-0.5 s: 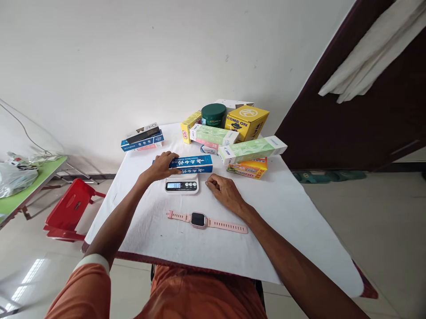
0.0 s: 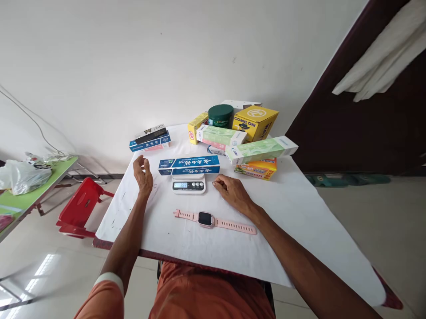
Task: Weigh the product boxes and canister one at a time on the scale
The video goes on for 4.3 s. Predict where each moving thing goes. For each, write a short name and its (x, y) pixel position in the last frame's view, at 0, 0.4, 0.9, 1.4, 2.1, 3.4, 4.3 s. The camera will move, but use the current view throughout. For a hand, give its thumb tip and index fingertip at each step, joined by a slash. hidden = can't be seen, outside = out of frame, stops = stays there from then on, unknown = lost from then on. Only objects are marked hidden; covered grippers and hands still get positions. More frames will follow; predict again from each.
blue toothpaste box: (189, 165) (189, 165) (190, 166) (150, 155) (154, 151) (154, 154) (154, 154)
light green toothpaste box: (262, 149) (262, 149) (262, 149) (262, 149) (262, 149) (187, 159) (184, 166)
left hand: (146, 160)/(144, 156) (164, 162)/(154, 152) (189, 169)/(188, 159) (152, 158)/(149, 151) (162, 150)/(163, 142) (187, 168)/(186, 155) (149, 165)/(140, 157)

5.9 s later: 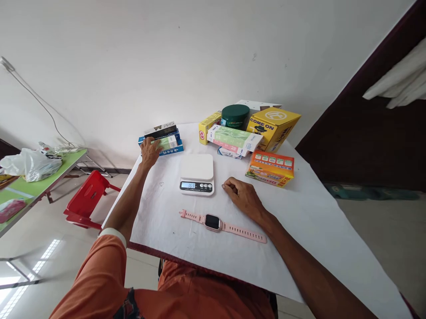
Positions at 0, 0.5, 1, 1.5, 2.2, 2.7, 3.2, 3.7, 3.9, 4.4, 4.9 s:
orange and yellow box: (270, 168) (270, 168) (277, 170) (313, 171) (195, 160) (196, 161) (196, 161) (196, 161) (196, 161) (155, 160) (155, 160)
left hand: (162, 148)/(161, 141) (214, 150)/(211, 133) (271, 183)/(283, 161) (302, 188)/(324, 153) (200, 171)/(202, 148) (188, 154)/(182, 139) (167, 159)/(165, 155) (198, 167)/(190, 145) (201, 172)/(196, 150) (162, 165)/(153, 151) (159, 166)/(155, 152)

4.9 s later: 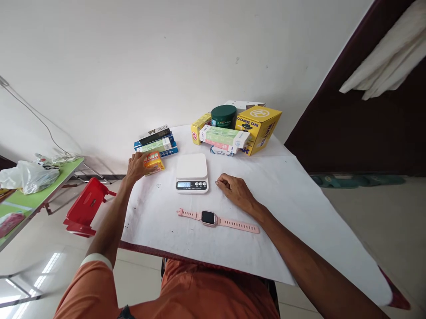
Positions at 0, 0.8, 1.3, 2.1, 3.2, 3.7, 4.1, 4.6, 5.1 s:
light green toothpaste box: (224, 136) (228, 134) (214, 128) (190, 164) (190, 164) (188, 163) (151, 150) stops
left hand: (155, 168)/(150, 155) (215, 141)/(227, 127) (209, 140)/(214, 125) (184, 166)/(180, 153) (182, 169)/(174, 155) (190, 166)/(189, 157) (154, 155)/(152, 146) (156, 154)/(151, 141) (215, 146)/(227, 130)

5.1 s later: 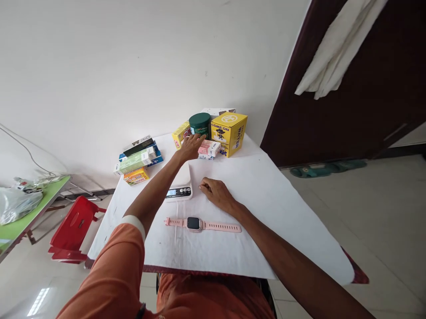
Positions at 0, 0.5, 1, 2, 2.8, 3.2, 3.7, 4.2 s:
pink toothpaste box: (203, 147) (198, 142) (168, 170) (172, 174) (172, 174) (165, 168) (135, 154) (132, 154)
left hand: (196, 153)/(205, 137) (192, 148)/(198, 138) (169, 177)/(172, 165) (146, 179)/(145, 174) (164, 175)/(160, 164) (163, 173)/(161, 163) (134, 158)/(132, 152) (163, 154)/(158, 144)

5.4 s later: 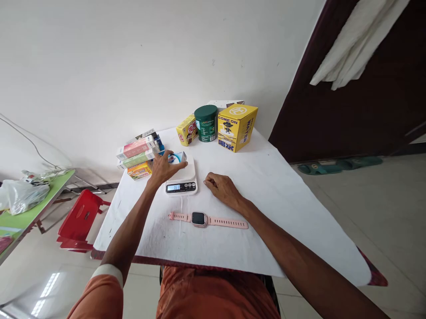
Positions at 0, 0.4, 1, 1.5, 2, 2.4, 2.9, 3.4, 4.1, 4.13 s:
white and blue soap box: (176, 159) (179, 165) (179, 165) (179, 165) (179, 166) (146, 158) (133, 165) stops
left hand: (185, 163)/(173, 155) (193, 166)/(174, 158) (148, 170)/(144, 165) (154, 170)/(148, 164) (182, 173)/(179, 159) (151, 166)/(146, 154) (140, 169)/(133, 157) (145, 169)/(132, 156) (144, 170)/(127, 155) (145, 169)/(127, 154)

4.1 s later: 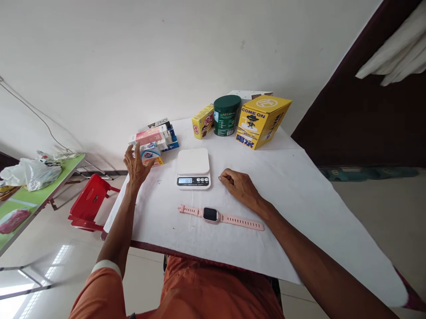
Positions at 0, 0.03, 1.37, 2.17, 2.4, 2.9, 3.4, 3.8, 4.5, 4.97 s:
large yellow carton: (263, 121) (263, 121) (246, 118) (188, 143) (188, 144) (188, 144) (188, 144) (180, 145) (140, 157) (158, 155)
left hand: (155, 159)/(139, 143) (156, 158)/(138, 142) (242, 120)/(220, 102) (191, 147)/(174, 129) (177, 145)/(163, 131) (157, 164)/(149, 154) (194, 160)/(178, 139) (183, 156)/(173, 143) (156, 182)/(130, 161) (163, 176)/(129, 156)

